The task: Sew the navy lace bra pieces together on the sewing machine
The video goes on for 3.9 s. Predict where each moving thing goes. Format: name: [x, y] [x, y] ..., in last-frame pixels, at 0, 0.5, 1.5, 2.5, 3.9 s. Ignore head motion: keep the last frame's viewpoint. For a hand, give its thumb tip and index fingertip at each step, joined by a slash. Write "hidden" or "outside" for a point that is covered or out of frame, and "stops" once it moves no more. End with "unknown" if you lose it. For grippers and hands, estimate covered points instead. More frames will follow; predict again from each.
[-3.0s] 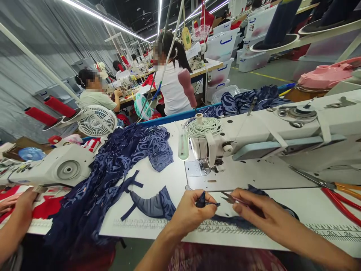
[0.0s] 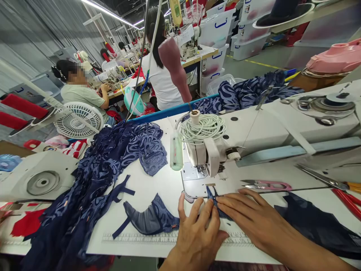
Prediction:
navy lace bra band: [214, 205] [214, 204] [214, 211] [223, 229] [209, 219]
left hand: [228, 231]/[219, 208] [226, 229]/[218, 210] [212, 211]/[212, 213] [235, 236]/[225, 235] [202, 218]/[204, 225]
right hand: [244, 213]/[217, 205] [236, 213]/[215, 205] [218, 206]/[223, 211] [221, 226]/[228, 229] [212, 214]/[215, 215]

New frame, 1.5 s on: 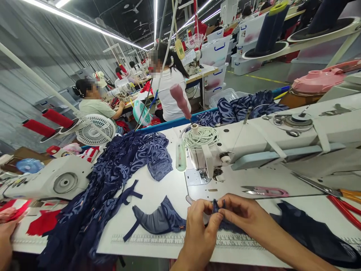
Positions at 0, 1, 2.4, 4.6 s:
navy lace bra band: [215, 212] [221, 223] [210, 217] [209, 219]
large scissors with red and orange handles: [335, 193] [335, 193] [335, 193] [245, 220]
left hand: [213, 212]/[213, 214] [229, 224]/[224, 229] [204, 218]/[206, 224] [212, 210]/[209, 216]
right hand: [218, 206]/[223, 212] [220, 221]/[226, 225] [212, 211]/[216, 213] [241, 233]/[252, 232]

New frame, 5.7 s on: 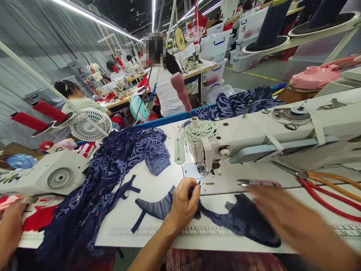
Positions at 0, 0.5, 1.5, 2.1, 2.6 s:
navy lace bra band: [197, 200] [206, 190] [212, 197] stops
left hand: [197, 185]/[198, 187] [202, 198]/[202, 187] [217, 212]/[215, 202] stops
right hand: [248, 216]/[230, 202] [249, 207]/[228, 197] [230, 204]/[215, 199] [227, 206]/[216, 202] [224, 204]/[215, 201]

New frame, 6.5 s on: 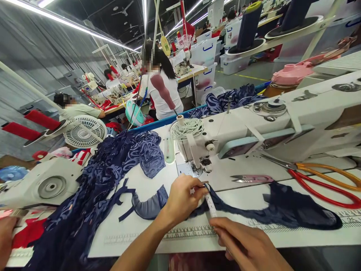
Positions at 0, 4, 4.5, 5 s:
navy lace bra band: [212, 199] [212, 198] [207, 196] [219, 197]
left hand: [205, 189]/[204, 193] [190, 174]/[190, 174] [168, 208]/[170, 198] [201, 199]/[198, 178]
right hand: [223, 233]/[209, 226] [214, 214]/[207, 202] [219, 206]/[208, 200] [213, 184]/[206, 182]

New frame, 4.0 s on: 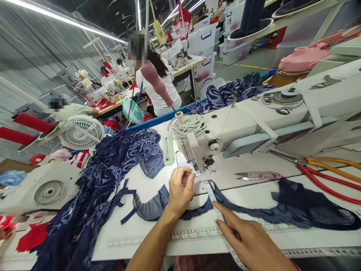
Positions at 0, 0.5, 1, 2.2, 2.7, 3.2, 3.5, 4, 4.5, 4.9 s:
navy lace bra band: [216, 198] [210, 196] [223, 197] hidden [223, 177] [223, 177] [223, 177] [223, 177] [227, 174] [222, 183]
joined pair of navy lace bra cups: [152, 162] [152, 162] [152, 162] [136, 155] [83, 162] [105, 217] [148, 230] [156, 220] [159, 208] [163, 221]
left hand: [192, 174]/[192, 174] [170, 211]/[172, 200] [204, 200]/[201, 178] [137, 143]/[137, 146] [45, 146]/[52, 146] [33, 190]/[33, 189] [182, 246]/[175, 189] [178, 205]/[182, 207] [192, 175]/[191, 176] [191, 182]/[191, 185]
right hand: [219, 216]/[210, 202] [224, 208]/[212, 202] [217, 184]/[209, 183] unknown

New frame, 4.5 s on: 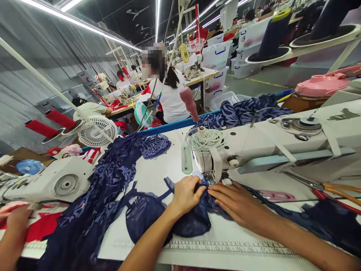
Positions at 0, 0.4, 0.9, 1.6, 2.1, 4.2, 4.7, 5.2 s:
navy lace bra band: [240, 190] [234, 198] [240, 200] [240, 229] [235, 220] [236, 193] [241, 206] [244, 198]
joined pair of navy lace bra cups: [169, 215] [173, 228] [173, 225] [169, 226] [171, 213] [169, 216] [172, 214] [172, 209]
left hand: [203, 186]/[201, 186] [202, 193]/[202, 195] [202, 193]/[203, 194] [216, 215]/[212, 196] [210, 196]/[210, 185] [207, 197]/[208, 194] [188, 198]/[198, 192] [202, 195]/[210, 197]
right hand: [221, 200]/[208, 195] [220, 219]/[213, 216] [220, 218]/[212, 213] [223, 196]/[207, 191] [223, 192]/[224, 198] [275, 186]/[266, 180] [232, 222]/[221, 206] [227, 220]/[217, 213]

